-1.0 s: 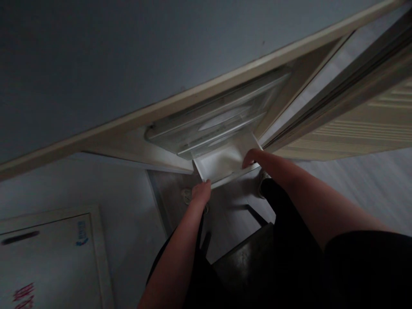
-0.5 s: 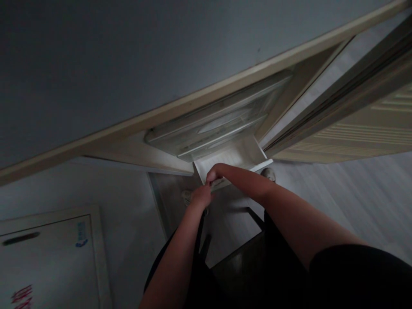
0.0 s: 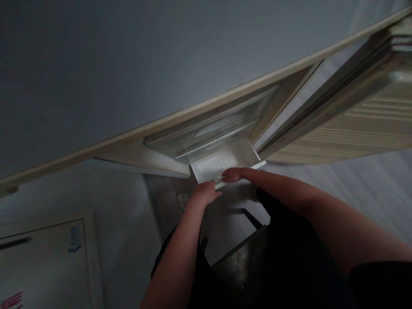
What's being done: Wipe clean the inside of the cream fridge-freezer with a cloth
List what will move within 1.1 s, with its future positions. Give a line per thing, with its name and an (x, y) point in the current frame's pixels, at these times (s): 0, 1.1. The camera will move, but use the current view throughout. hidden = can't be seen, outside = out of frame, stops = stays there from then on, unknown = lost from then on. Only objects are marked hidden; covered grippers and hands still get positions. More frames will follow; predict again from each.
white cleaning cloth: (220, 179) (230, 174)

